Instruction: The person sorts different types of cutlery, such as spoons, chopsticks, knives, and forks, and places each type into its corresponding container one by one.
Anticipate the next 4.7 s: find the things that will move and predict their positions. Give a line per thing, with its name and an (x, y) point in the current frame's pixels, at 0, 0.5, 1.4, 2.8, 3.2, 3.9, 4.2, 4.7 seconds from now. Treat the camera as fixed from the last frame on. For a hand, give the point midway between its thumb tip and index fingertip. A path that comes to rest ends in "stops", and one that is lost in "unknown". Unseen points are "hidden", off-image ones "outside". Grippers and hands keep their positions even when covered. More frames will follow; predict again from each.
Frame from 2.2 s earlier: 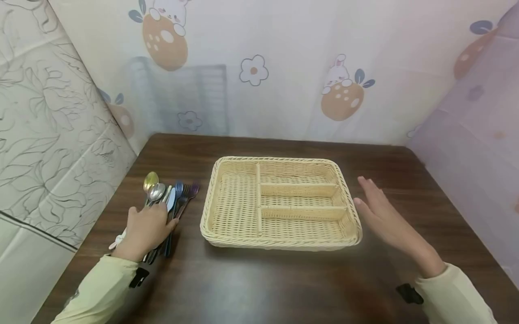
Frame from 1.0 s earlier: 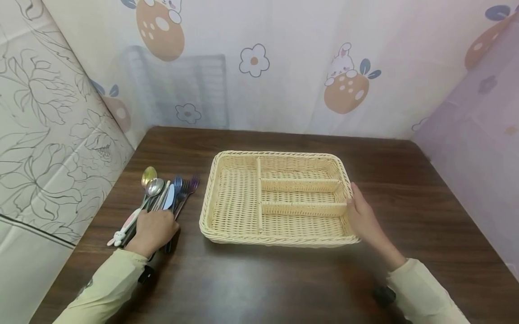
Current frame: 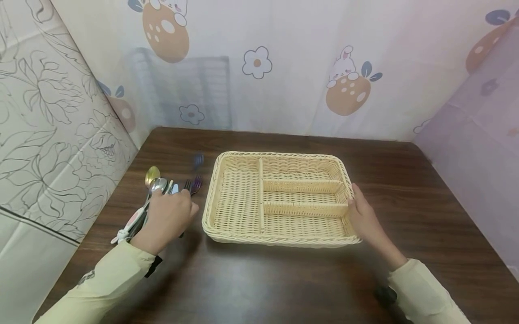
blue metal fork: (192, 183) (226, 183) (239, 190) (238, 199) stops
black fork: (187, 185) (187, 185) (187, 185) (187, 185) (181, 201) (177, 185) (192, 181) (226, 188)
left hand: (193, 210) (226, 207) (242, 206) (184, 205) (180, 213) (181, 202) (196, 191) (228, 187)

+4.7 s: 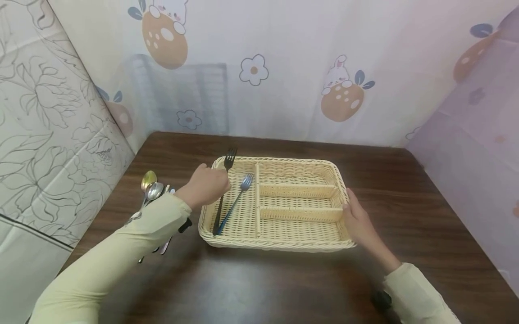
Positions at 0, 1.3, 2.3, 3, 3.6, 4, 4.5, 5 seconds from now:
purple metal fork: (166, 245) (166, 245) (182, 208) (184, 205) (191, 185) (221, 174) (234, 184) (230, 192)
left hand: (225, 190) (231, 200) (188, 206) (188, 206) (197, 182) (225, 173) (239, 184) (234, 192)

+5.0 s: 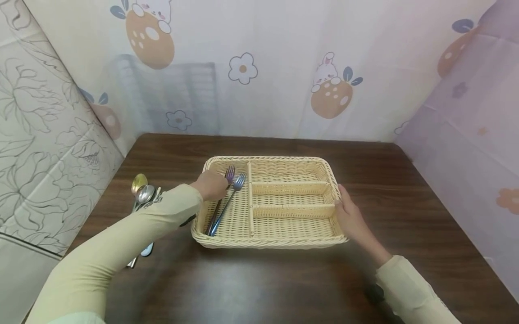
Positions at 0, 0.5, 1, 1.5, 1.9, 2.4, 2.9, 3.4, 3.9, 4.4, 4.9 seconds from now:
spoon with white rabbit handle: (124, 224) (124, 224) (124, 224) (124, 224) (124, 224) (124, 222) (123, 220) (130, 205) (160, 179) (199, 168) (233, 165)
left hand: (227, 192) (231, 196) (221, 177) (153, 180) (136, 213) unknown

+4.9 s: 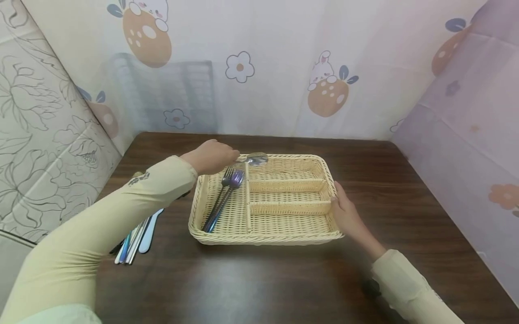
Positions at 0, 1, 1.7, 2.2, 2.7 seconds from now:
spoon with white rabbit handle: (230, 162) (285, 164) (289, 175) (290, 175) (297, 176)
left hand: (238, 165) (295, 168) (292, 178) (293, 176) (257, 164)

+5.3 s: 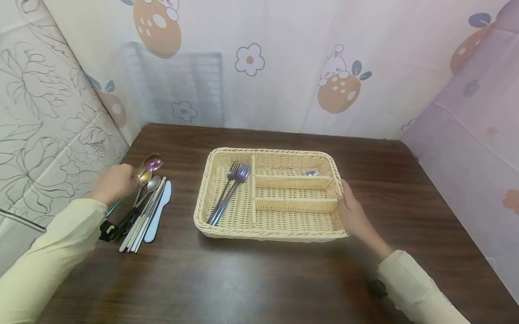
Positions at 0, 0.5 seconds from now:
iridescent metal spoon: (131, 186) (166, 160)
left hand: (139, 183) (172, 161)

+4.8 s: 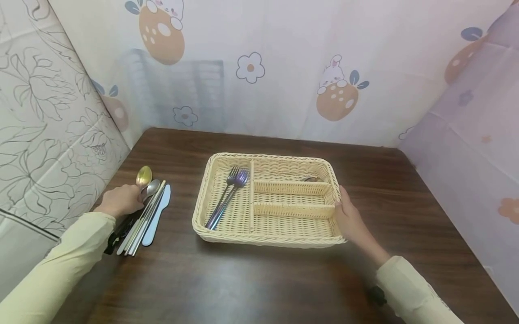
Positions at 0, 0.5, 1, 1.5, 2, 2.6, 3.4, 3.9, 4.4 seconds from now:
silver spoon with black handle: (134, 210) (135, 206) (163, 183) (228, 173) (275, 167) (288, 167) (289, 176) (284, 177) (284, 177)
left hand: (144, 206) (145, 200) (177, 182) (240, 168) (285, 164) (298, 169) (300, 174) (256, 159) (151, 182)

